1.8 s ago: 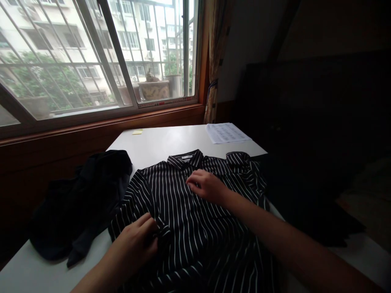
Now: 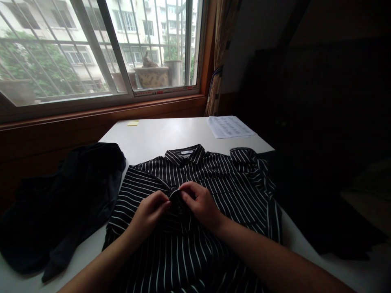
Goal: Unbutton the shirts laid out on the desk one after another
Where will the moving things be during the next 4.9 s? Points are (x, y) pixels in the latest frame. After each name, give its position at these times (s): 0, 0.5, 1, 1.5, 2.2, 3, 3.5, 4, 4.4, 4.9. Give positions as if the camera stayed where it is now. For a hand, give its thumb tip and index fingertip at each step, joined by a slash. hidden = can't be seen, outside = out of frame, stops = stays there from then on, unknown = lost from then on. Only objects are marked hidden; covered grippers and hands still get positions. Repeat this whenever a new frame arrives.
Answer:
left hand: (171, 202)/(169, 207) (169, 200)/(169, 203) (169, 200)/(169, 204) (169, 200)/(169, 204) (169, 200)/(169, 203) (170, 200)/(169, 204) (170, 201)/(169, 204) (156, 188)/(156, 192) (150, 186)/(150, 189) (150, 186)/(152, 190)
right hand: (183, 193)/(180, 192) (174, 206)/(175, 206) (177, 203)/(177, 205) (177, 203)/(177, 204) (177, 203)/(177, 205) (177, 204)/(179, 206) (177, 204)/(179, 206) (186, 192)/(187, 192) (189, 187)/(192, 193) (186, 190)/(185, 193)

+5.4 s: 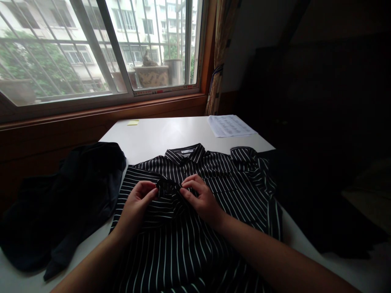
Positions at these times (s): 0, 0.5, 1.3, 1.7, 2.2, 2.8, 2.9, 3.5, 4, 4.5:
black shirt with white stripes: (194, 225) (193, 226) (192, 225) (192, 225) (194, 221) (197, 215) stops
left hand: (159, 190)/(156, 186) (162, 193)/(159, 189) (174, 210)/(172, 185) (138, 180)/(138, 178) (145, 188)/(140, 185) (156, 190)/(163, 196) (157, 191)/(163, 195) (158, 192)/(163, 195) (157, 191)/(159, 188) (160, 196)/(163, 193)
right hand: (182, 191)/(181, 191) (180, 194)/(176, 194) (184, 195)/(173, 192) (188, 188)/(176, 188) (196, 175)/(191, 170) (246, 156)/(249, 152) (246, 156)/(252, 151) (246, 141)/(242, 137) (202, 181)/(199, 183) (186, 209)/(184, 209)

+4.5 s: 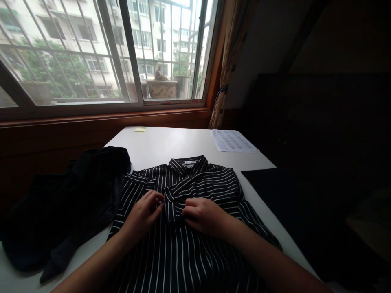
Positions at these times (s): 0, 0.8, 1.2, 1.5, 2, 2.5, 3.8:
left hand: (163, 204)/(166, 202) (169, 218)/(172, 219) (173, 221)/(173, 225) (174, 216)/(172, 221) (173, 217)/(170, 221) (173, 217)/(170, 222) (174, 219)/(173, 224)
right hand: (187, 220)/(185, 220) (192, 237)/(199, 238) (174, 239)/(186, 229) (182, 228)/(186, 228) (182, 228)/(186, 230) (181, 229)/(187, 232) (181, 235)/(187, 238)

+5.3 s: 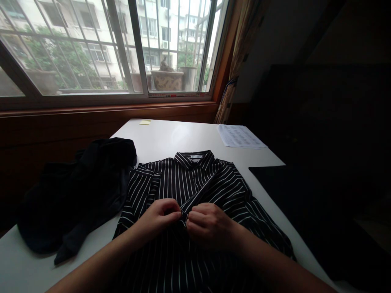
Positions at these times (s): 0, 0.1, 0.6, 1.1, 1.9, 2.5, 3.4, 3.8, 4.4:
black shirt with white stripes: (199, 227) (199, 227) (201, 226) (200, 226) (202, 226) (198, 225) (194, 233) (193, 245) (195, 234)
left hand: (183, 214)/(180, 219) (182, 213)/(180, 218) (173, 196)/(170, 202) (176, 207)/(179, 209) (173, 202)/(179, 192) (167, 201)/(166, 184) (163, 196)/(161, 180) (158, 222)/(158, 199) (186, 175)/(190, 174)
right hand: (188, 228)/(193, 231) (188, 229)/(192, 231) (188, 236)/(193, 237) (189, 206)/(183, 199) (326, 150)/(342, 140) (206, 185)/(203, 176) (207, 188)/(204, 177) (206, 195)/(203, 187) (195, 174)/(192, 173)

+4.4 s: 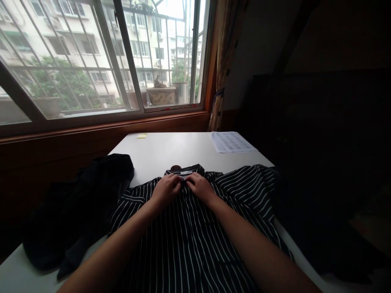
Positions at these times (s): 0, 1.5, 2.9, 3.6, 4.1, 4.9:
black shirt with white stripes: (189, 240) (190, 211) (188, 211) (188, 216) stops
right hand: (188, 182)/(185, 181) (183, 186)/(186, 178) (187, 180)/(184, 180) (187, 179)/(187, 182) (180, 186)/(183, 184) (186, 183)/(182, 184)

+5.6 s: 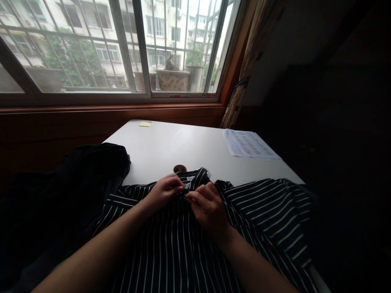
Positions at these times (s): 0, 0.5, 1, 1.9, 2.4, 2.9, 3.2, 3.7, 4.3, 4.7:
right hand: (192, 197)/(186, 198) (190, 198)/(185, 200) (189, 200)/(185, 202) (188, 197)/(189, 197) (190, 198)/(186, 198) (190, 201)/(184, 201) (190, 201)/(183, 202) (185, 206)/(180, 208) (184, 208)/(182, 206) (191, 192)/(189, 190)

